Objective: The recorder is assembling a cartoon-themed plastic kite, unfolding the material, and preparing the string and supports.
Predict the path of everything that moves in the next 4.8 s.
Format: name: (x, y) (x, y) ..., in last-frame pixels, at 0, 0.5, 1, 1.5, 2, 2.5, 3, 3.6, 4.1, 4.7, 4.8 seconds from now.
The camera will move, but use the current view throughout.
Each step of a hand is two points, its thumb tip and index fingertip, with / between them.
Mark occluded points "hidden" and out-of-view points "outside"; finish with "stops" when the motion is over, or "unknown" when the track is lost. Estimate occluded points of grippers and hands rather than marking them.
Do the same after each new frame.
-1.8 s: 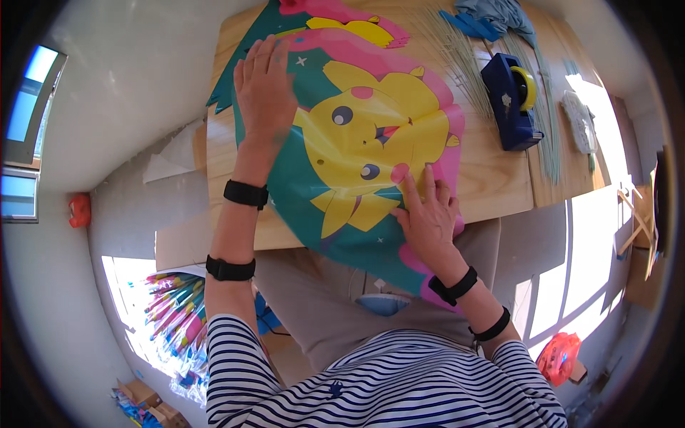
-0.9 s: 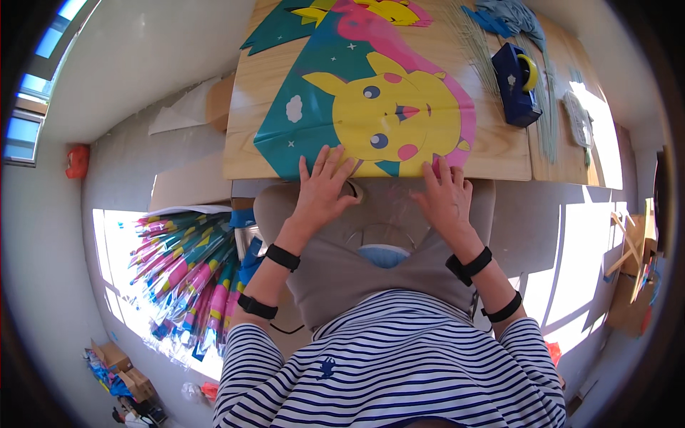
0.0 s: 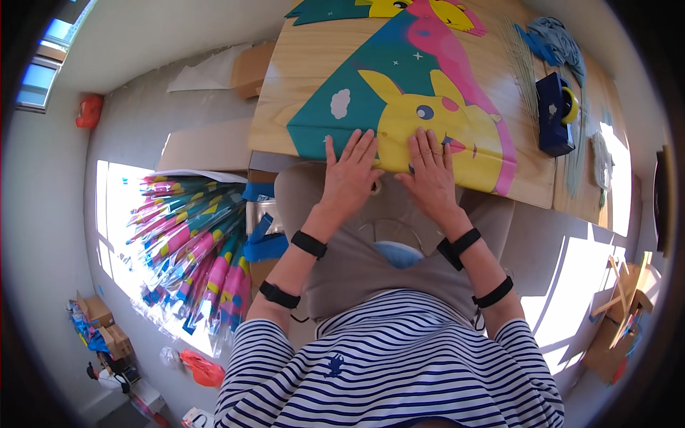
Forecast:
Pikachu-print plastic kite sheet: (417, 131) (416, 134) (417, 129) (427, 133) (418, 127) (433, 139) stops
thin pale kite support rod: hidden hidden hidden hidden hidden hidden hidden (570, 177) (423, 147) (417, 147) (417, 146)
left hand: (379, 173)/(375, 141) (318, 156)/(310, 127) (372, 171)/(372, 139) (366, 172)/(368, 140) (373, 175)/(369, 141) (358, 179)/(358, 143) (323, 159)/(324, 132) (344, 164)/(343, 142) (355, 151)/(359, 141) (357, 133)/(358, 131) (365, 133)/(366, 131)
right hand: (400, 175)/(415, 136) (401, 180)/(417, 138) (396, 176)/(414, 137) (410, 174)/(434, 143) (493, 170)/(514, 158) (395, 181)/(418, 149) (500, 184)/(518, 174) (564, 182)/(565, 182) (476, 167)/(473, 163) (483, 168)/(480, 166) (482, 167)/(479, 165)

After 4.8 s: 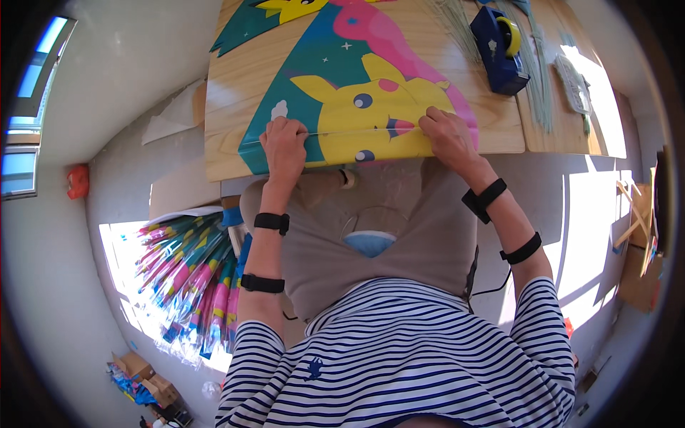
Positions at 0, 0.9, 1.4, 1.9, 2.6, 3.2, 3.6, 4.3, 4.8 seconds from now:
right hand: (431, 130)/(427, 129) (448, 128)/(449, 126) (439, 126)/(441, 126) (436, 130)/(437, 125) (444, 122)/(445, 122) (440, 124)/(440, 122) (422, 133)/(421, 129) (422, 133)/(420, 131) (437, 128)/(435, 124)

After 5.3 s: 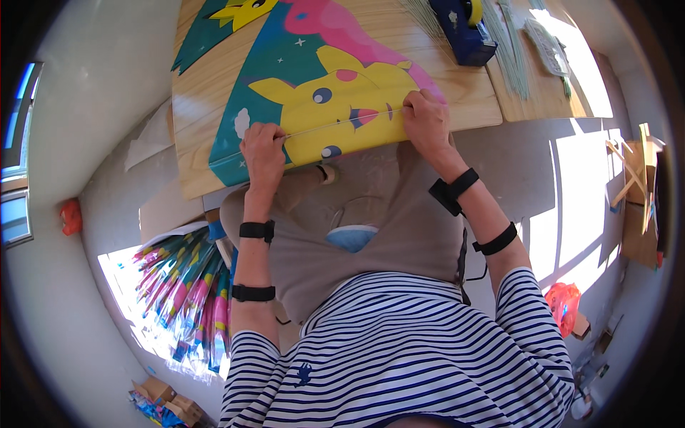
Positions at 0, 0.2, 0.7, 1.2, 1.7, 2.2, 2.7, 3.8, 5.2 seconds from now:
left hand: (282, 138)/(281, 136) (283, 137)/(282, 136) (286, 137)/(283, 135) (283, 137)/(283, 135) (283, 136)/(284, 135) (269, 144)/(268, 141) (270, 149)/(269, 146) unknown
right hand: (409, 106)/(408, 105) (402, 107)/(403, 107) (397, 109)/(401, 108) (398, 109)/(400, 108) (399, 108)/(401, 108) (401, 107)/(401, 107) (424, 100)/(423, 98) (410, 109)/(408, 108) (453, 76)/(456, 72)

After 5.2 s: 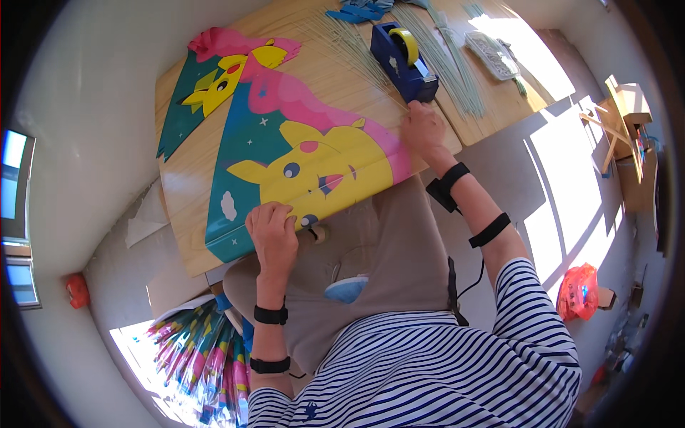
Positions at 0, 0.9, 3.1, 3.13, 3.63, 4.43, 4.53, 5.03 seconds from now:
thin pale kite support rod: (300, 197) (318, 193) (324, 183) (324, 184) (324, 184) (356, 231) (368, 238) (369, 253)
small white rod end cap: hidden hidden hidden hidden (486, 82) (452, 104) (450, 112) (458, 124)
left hand: (292, 220)/(291, 212) (327, 209)/(328, 201) (332, 184)/(330, 185) (331, 184)/(330, 185) (334, 183)/(332, 185) (351, 251)/(357, 246) (350, 258)/(357, 252) (355, 267)/(359, 262)
right hand: (407, 118)/(408, 113) (463, 100)/(461, 100) (493, 77)/(491, 76) (494, 77)/(491, 76) (490, 82)/(489, 81) (460, 108)/(456, 101) (461, 116)/(456, 108) (464, 130)/(460, 122)

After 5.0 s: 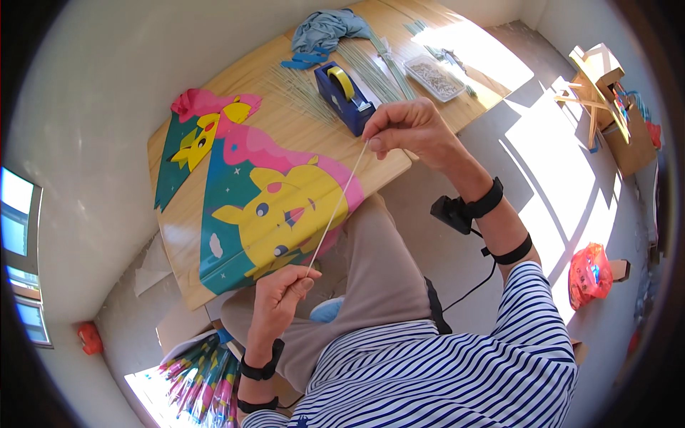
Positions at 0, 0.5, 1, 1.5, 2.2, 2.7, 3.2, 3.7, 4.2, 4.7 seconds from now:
thin pale kite support rod: (310, 265) (315, 265) (298, 230) (278, 251) (233, 259) (246, 261) (249, 259) (248, 265) (272, 239) (373, 191)
small white rod end cap: (366, 142) (368, 143) (286, 95) (255, 130) (151, 213) (166, 217) hidden hidden hidden hidden
strip of clear tape: hidden hidden hidden hidden hidden hidden hidden hidden (363, 109) (418, 165)
left hand: (310, 282)/(315, 277) (314, 278)/(320, 275) (305, 243)/(300, 236) (274, 253)/(277, 247) (222, 252)/(226, 251) (229, 254)/(234, 248) (235, 255)/(236, 251) (234, 257)/(234, 256) (257, 231)/(258, 229) (367, 185)/(370, 185)
right hand: (373, 146)/(368, 140) (372, 144)/(368, 142) (301, 232)/(303, 233) (280, 260)/(287, 263) (293, 285)/(292, 284) (301, 285)/(302, 285) (303, 284)/(305, 284) (373, 110)/(377, 110) (360, 101)/(367, 103) (476, 231)/(475, 233)

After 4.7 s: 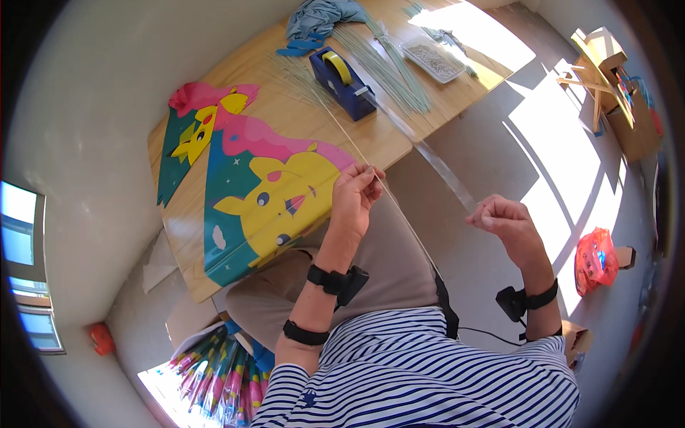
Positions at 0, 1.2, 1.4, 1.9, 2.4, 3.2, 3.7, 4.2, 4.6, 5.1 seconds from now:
thin pale kite support rod: (376, 175) (404, 175) (392, 157) (377, 124) (409, 191) (377, 133) (377, 162) (415, 193) (417, 187) (323, 128)
strip of clear tape: (421, 148) (432, 190) (434, 188) (445, 186) (442, 204) (439, 195) (440, 201) (441, 204) (436, 202) (432, 193)
left hand: (370, 169)/(372, 169) (395, 163)/(397, 162) (383, 144)/(383, 141) (361, 110)/(361, 107) (396, 169)/(399, 169) (367, 122)/(366, 117) (361, 138)/(363, 137) (402, 174)/(405, 175) (406, 173)/(409, 173) (315, 120)/(316, 119)
right hand: (482, 215)/(481, 218) (476, 266)/(476, 266) (480, 267)/(481, 267) (495, 273)/(495, 272) (482, 272)/(481, 271) (487, 275)/(487, 273) (488, 275)/(488, 274) (484, 276)/(483, 276) (485, 276)/(485, 276) (486, 272)/(485, 270)

